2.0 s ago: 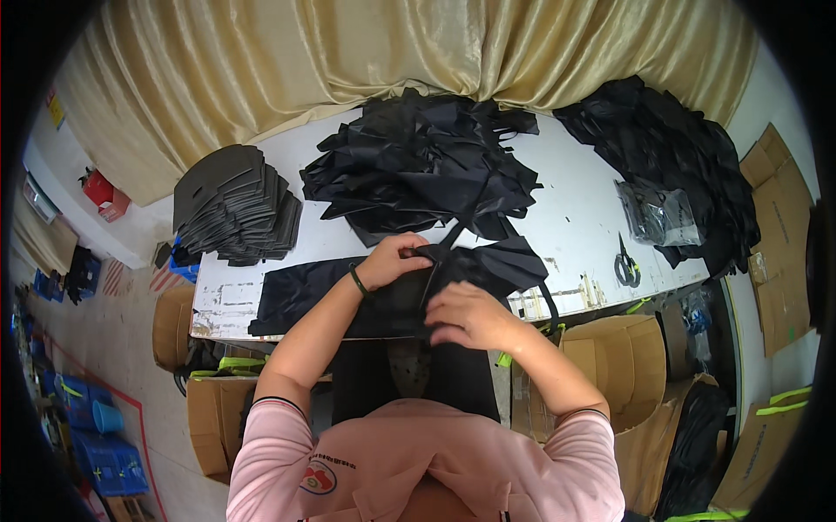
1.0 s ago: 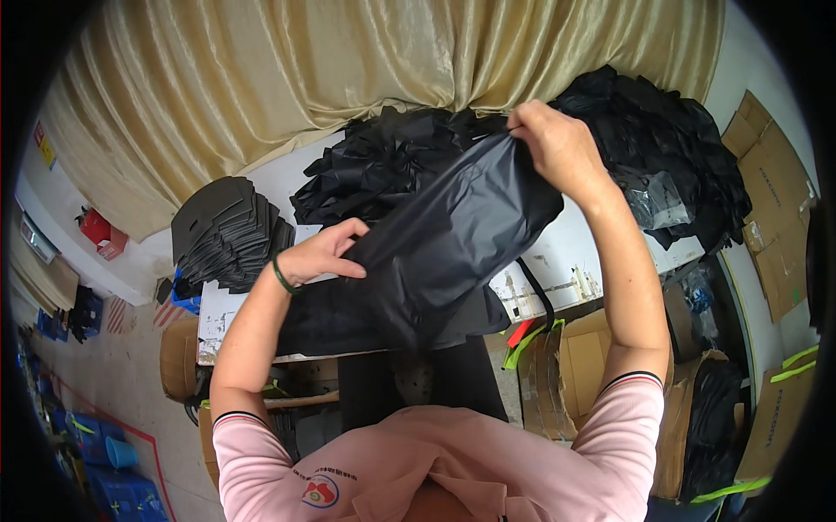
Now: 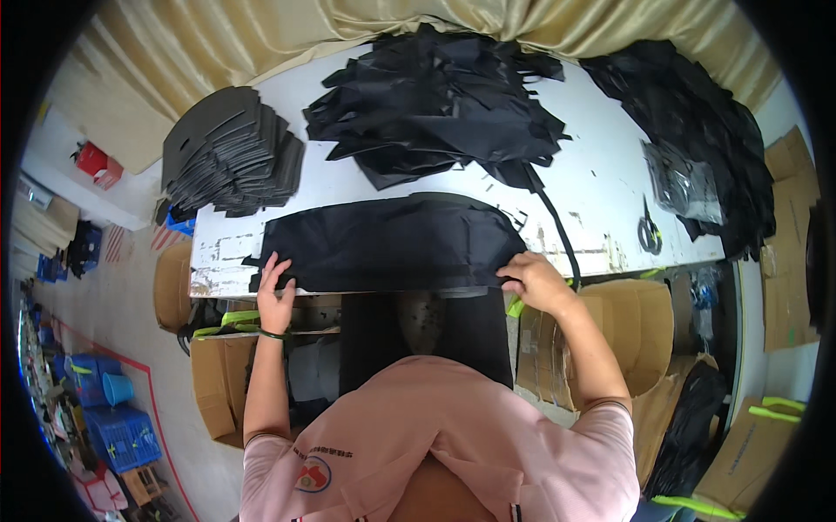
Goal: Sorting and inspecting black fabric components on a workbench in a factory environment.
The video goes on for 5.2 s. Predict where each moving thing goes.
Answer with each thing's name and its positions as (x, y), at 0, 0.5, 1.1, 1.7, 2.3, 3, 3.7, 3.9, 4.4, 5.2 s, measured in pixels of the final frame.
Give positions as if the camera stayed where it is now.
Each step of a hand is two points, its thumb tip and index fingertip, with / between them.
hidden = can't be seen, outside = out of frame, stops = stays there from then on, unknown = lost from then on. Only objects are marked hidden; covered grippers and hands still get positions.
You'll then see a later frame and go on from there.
dark gray slotted foam panel: (206, 124) (206, 124) (210, 116) (236, 102) (381, 185) (465, 244) (469, 244) (472, 241) (471, 238) (458, 243)
left hand: (292, 284)/(291, 264) (336, 278)/(335, 271) (204, 152)/(199, 140) (210, 171)/(210, 145) (309, 239)/(343, 200) (237, 269)/(228, 265) (442, 265)/(456, 262) (454, 264)/(460, 261) (452, 285)/(469, 293) (386, 212)/(403, 202)
right hand: (508, 284)/(502, 273) (352, 242)/(351, 255) (367, 256)/(368, 254) (358, 243)/(362, 241) (413, 259)/(387, 226) (505, 261)/(512, 249) (509, 255)/(513, 248) (507, 256)/(518, 243) (508, 256)/(522, 240) (445, 186)/(438, 179)

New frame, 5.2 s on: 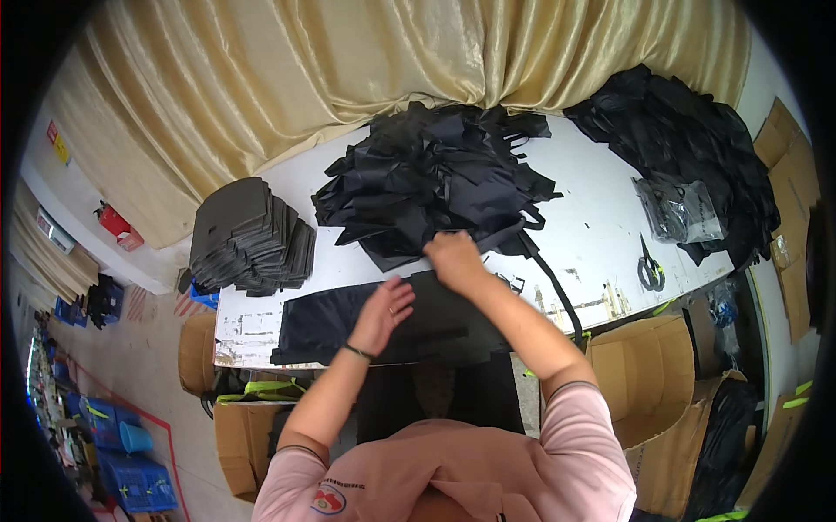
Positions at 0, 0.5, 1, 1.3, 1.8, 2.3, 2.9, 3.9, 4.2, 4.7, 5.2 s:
black fabric piece with strap: (451, 224) (374, 267) (314, 241) (309, 239) (314, 225) (416, 307) (408, 317) (394, 320) stops
dark gray slotted foam panel: (230, 213) (230, 213) (230, 213) (230, 213) (230, 213) (230, 213) (230, 213) (230, 213) (234, 208) (230, 200) (369, 258)
left hand: (388, 291)/(404, 280) (364, 271)/(369, 252) (273, 219)/(270, 188) (275, 256)/(233, 223) (306, 273)/(297, 268) (306, 340)/(312, 330) (305, 336)/(305, 338) (277, 309)/(294, 293) (232, 248)/(213, 215) (212, 240)/(207, 225) (304, 301)/(317, 267)
right hand: (441, 262)/(435, 256) (396, 347)/(389, 338) (279, 202)/(284, 192) (196, 131)/(220, 118) (283, 70)/(295, 74) (515, 313)/(517, 323) (462, 381)/(450, 347) (290, 315)/(272, 287) (300, 304)/(292, 301) (308, 292)/(310, 292) (342, 284)/(332, 267)

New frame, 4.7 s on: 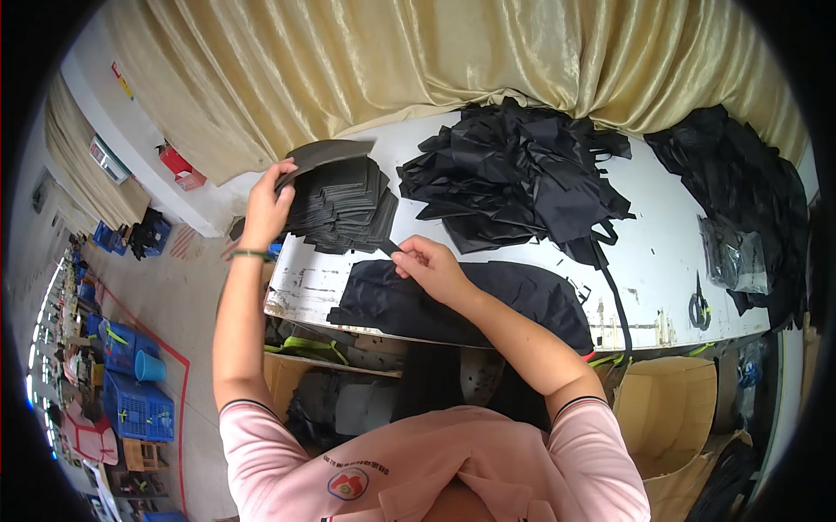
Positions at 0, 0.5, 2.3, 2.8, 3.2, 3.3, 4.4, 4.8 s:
dark gray slotted foam panel: (324, 155) (468, 237) (531, 311) stops
black fabric piece with strap: hidden hidden (568, 207) (568, 207) (568, 207) (568, 207) (487, 180) (483, 161)
left hand: (297, 190)/(295, 174) (391, 267)/(416, 235) (509, 329)/(515, 325) (505, 335)/(515, 334) (514, 376)/(535, 336) (513, 376)/(534, 337) (476, 175)/(471, 177) (460, 143)/(461, 138)
right hand: (394, 259)/(394, 260) (439, 256)/(429, 238) (568, 325)/(574, 316) (572, 323)/(581, 307) (583, 245)/(599, 231) (582, 226)/(604, 212) (509, 189)/(516, 167) (527, 143)/(533, 115)

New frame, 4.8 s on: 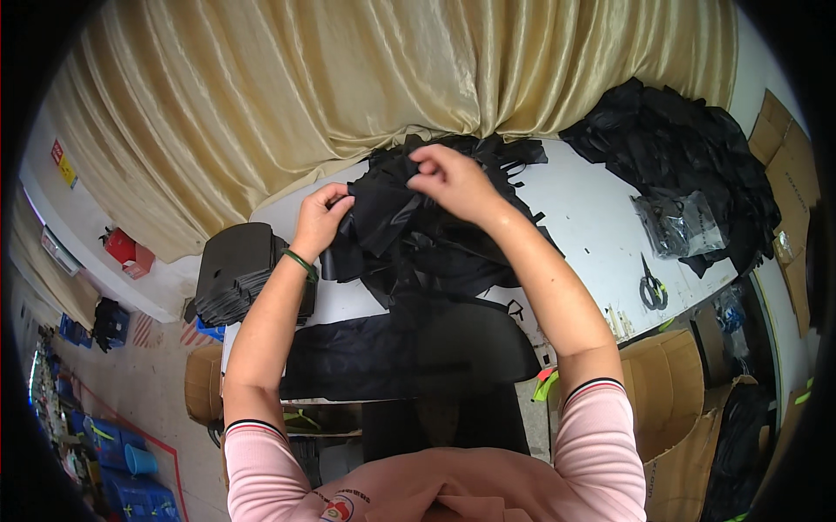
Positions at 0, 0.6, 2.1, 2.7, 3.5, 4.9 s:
black fabric piece with strap: (385, 213) (405, 220) (333, 201) (297, 256) (418, 358) (380, 363)
left hand: (354, 203)/(354, 198) (321, 235)/(317, 233) (370, 238)/(357, 219) (362, 297)/(323, 270) (330, 388)/(331, 378) (290, 381)/(295, 368)
right hand: (414, 189)/(415, 158) (485, 172)/(469, 158) (214, 101)/(255, 81) (219, 118)/(231, 90) (533, 338)/(536, 327) (492, 409)/(472, 366)

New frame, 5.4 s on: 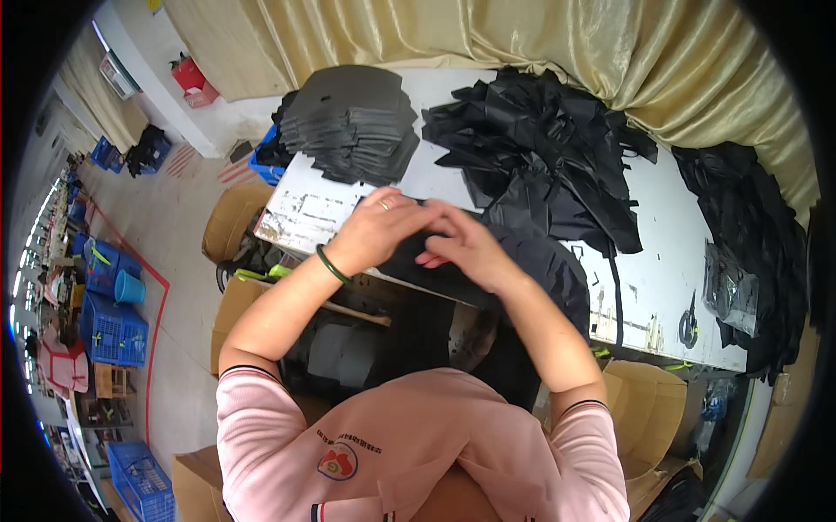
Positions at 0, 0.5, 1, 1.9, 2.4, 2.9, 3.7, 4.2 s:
dark gray slotted foam panel: (347, 93) (346, 99) (512, 201) (496, 225) (536, 288) stops
left hand: (406, 227)/(432, 211) (334, 138)/(331, 109) (433, 214)/(455, 183) (398, 233)/(399, 187) (310, 225)/(302, 221) (502, 318)/(521, 334) (517, 307)/(518, 304) (504, 359)/(510, 357)
right hand: (438, 242)/(434, 212) (439, 251)/(437, 248) (466, 226)/(471, 222) (549, 253)/(544, 239) (570, 303)/(572, 299) (578, 299)/(575, 295) (572, 303)/(581, 297) (576, 300)/(588, 291)

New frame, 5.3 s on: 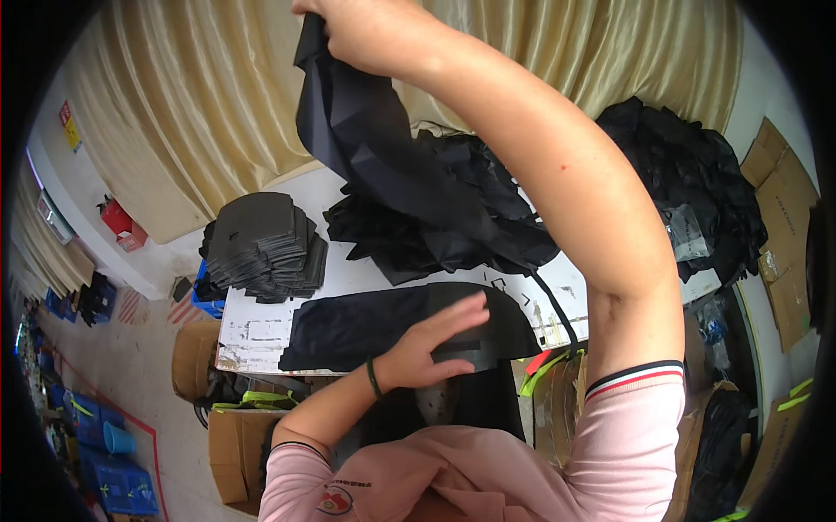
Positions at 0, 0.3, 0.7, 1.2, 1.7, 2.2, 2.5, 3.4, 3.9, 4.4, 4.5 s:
black fabric piece with strap: (385, 157) (321, 167) (284, 179) (318, 191) (408, 254) (411, 332) (408, 327) (396, 329) (403, 331) stops
left hand: (470, 366)/(484, 311) (355, 221)/(332, 193) (318, 259)/(273, 236) (353, 276)/(340, 275) (305, 320)/(304, 311) (328, 363)/(330, 359) (328, 362)/(332, 357) (306, 327)/(311, 313) (362, 338)/(360, 335) (312, 329)/(321, 320) (312, 331)/(320, 321)
right hand: (333, 28)/(322, 18) outside (276, 24)/(279, 52) (365, 21)/(358, 34) (540, 262)/(542, 270) (523, 344)/(529, 351) (504, 343)/(510, 316) (469, 345)/(457, 309) (375, 333)/(366, 318) (367, 345)/(357, 316) (365, 346)/(357, 314)

